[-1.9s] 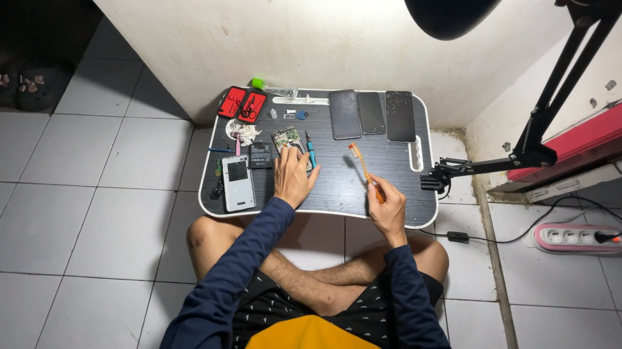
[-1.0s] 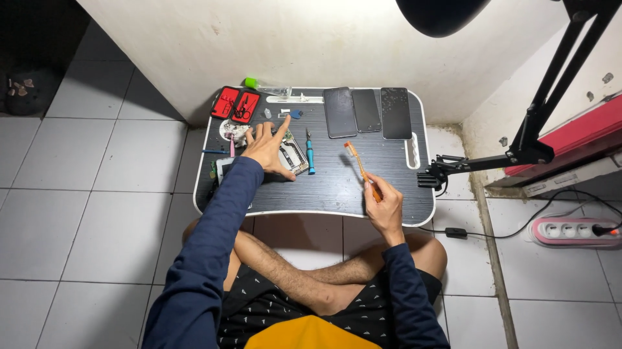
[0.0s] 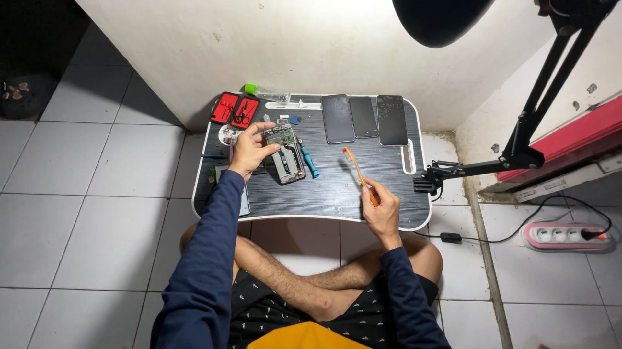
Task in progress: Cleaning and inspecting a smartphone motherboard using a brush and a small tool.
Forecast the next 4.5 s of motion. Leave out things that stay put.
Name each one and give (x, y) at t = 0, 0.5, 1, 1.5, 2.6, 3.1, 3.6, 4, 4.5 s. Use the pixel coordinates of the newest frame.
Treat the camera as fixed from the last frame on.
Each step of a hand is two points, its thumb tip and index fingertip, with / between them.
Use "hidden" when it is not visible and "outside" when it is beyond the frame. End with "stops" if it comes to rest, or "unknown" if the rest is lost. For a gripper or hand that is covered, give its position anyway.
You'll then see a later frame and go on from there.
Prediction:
opened smartphone with exposed motherboard: (285, 154) (305, 154) (306, 148) (311, 146) (325, 156) stops
orange toothbrush: (361, 175) (337, 162) stops
left hand: (279, 148)/(273, 124) (305, 141)/(301, 127) (305, 134)/(301, 121) (310, 132)/(305, 119) (313, 144)/(330, 141) (314, 143)/(332, 139) (315, 144)/(332, 141) (314, 143)/(331, 140) (316, 147)/(331, 146)
right hand: (365, 188)/(363, 180) (353, 175)/(353, 172) (296, 176)/(299, 167) (343, 170)/(334, 159) (327, 149)/(324, 132) (326, 145)/(321, 129) (328, 146)/(323, 124) (329, 147)/(324, 126) (328, 147)/(324, 130)

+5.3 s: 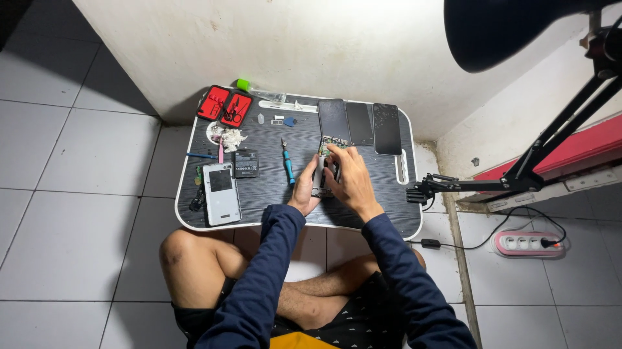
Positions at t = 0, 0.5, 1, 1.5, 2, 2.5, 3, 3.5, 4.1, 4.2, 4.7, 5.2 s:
opened smartphone with exposed motherboard: (326, 167) (328, 167) (328, 167) (328, 166) (330, 167) (327, 166) (350, 189) (323, 181) (311, 163) (312, 165) stops
blue precision screwdriver: (288, 162) (288, 162) (288, 162) (288, 162) (288, 162) (288, 162) (288, 162) (287, 158) (355, 182) (363, 182) (370, 158) (367, 157)
left hand: (318, 151)/(332, 153) (324, 153)/(339, 154) (319, 153)/(335, 154) (318, 154)/(333, 156) (320, 153)/(340, 158) (315, 153)/(339, 157) (342, 177)/(359, 182) (302, 170)/(305, 146) (296, 152)/(319, 152) (300, 154)/(323, 156) stops
right hand: (327, 169)/(328, 145) (336, 164)/(344, 141) (335, 169)/(338, 152) (341, 168)/(346, 152) (341, 159)/(346, 141) (365, 166)/(369, 161) (360, 184)/(370, 178) (327, 181)/(330, 176) (354, 186)/(357, 178) (361, 186)/(365, 177) (368, 160)/(369, 154) (365, 159)/(367, 151)

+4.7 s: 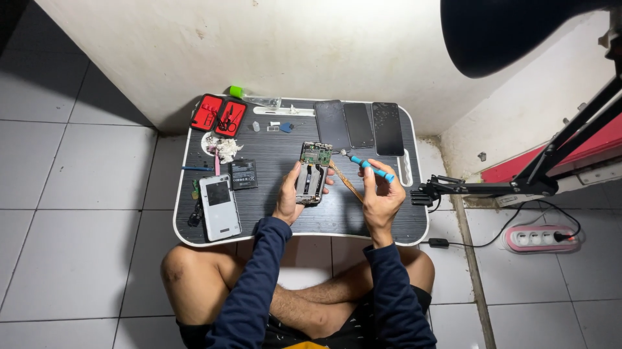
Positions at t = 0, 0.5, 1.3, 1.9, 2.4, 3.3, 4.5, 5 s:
blue precision screwdriver: (368, 166) (365, 165) (354, 156) (355, 149) (355, 147) stops
right hand: (367, 167)/(368, 160) (364, 167)/(366, 158) (349, 154)/(350, 153) (350, 142)/(353, 143) (346, 137)/(355, 131) (343, 143)/(345, 134) (347, 135)/(351, 138) (342, 144)/(349, 138)

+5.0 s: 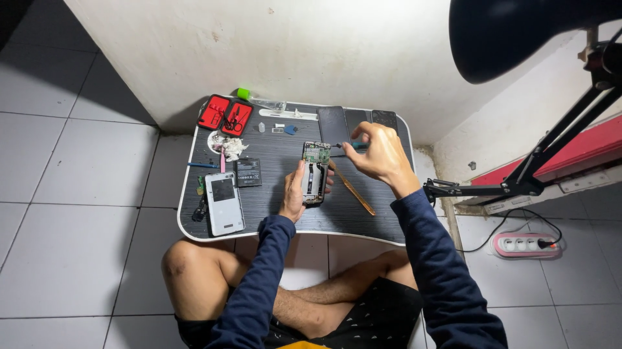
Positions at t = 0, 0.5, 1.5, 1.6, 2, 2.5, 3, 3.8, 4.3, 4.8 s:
blue precision screwdriver: (355, 145) (358, 156) (345, 153) (344, 153) (340, 148) (342, 150) (347, 151) (350, 143) (335, 132) (340, 142)
right hand: (345, 144)/(352, 139) (355, 155)/(359, 153) (333, 147)/(333, 149) (334, 148)/(334, 150) (335, 148)/(336, 150) (334, 149)/(338, 150) (338, 149)/(340, 151) (356, 158)/(351, 143) (336, 137)/(337, 132) (343, 145)/(341, 144)

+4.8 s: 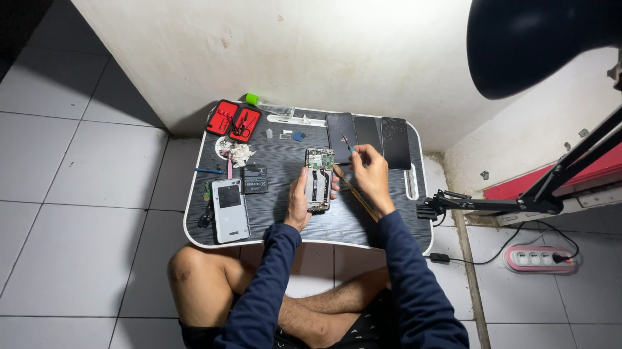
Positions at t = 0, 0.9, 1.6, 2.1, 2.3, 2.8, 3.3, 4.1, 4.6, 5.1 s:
blue precision screwdriver: (350, 150) (348, 175) (350, 172) (356, 165) (350, 167) (353, 161) stops
left hand: (304, 168)/(329, 170) (315, 171)/(334, 178) (319, 171)/(339, 182) (317, 171)/(339, 181) (316, 171)/(339, 182) (318, 171)/(340, 181) (314, 171)/(337, 179) stops
right hand: (353, 153)/(351, 152) (340, 172)/(339, 168) (346, 174)/(342, 168) (346, 165)/(350, 165) (338, 169)/(346, 161) (341, 163)/(354, 164) (343, 160)/(342, 152) (342, 147)/(349, 151) (344, 151)/(345, 154) (337, 155)/(343, 151)

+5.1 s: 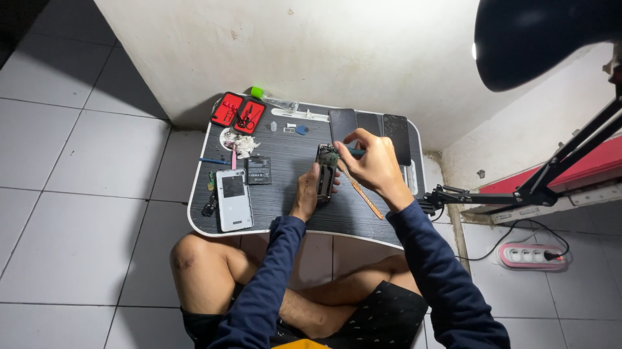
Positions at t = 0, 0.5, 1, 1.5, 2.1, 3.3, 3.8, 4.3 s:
blue precision screwdriver: (353, 152) (353, 153) (356, 160) (356, 163) (351, 161) (357, 163) (364, 195) (351, 210)
right hand: (339, 146)/(345, 143) (340, 153)/(341, 139) (348, 160)/(349, 153) (350, 162)/(350, 157) (351, 156)/(351, 161) (349, 160)/(354, 161) (360, 190)/(363, 191) (352, 212)/(357, 211)

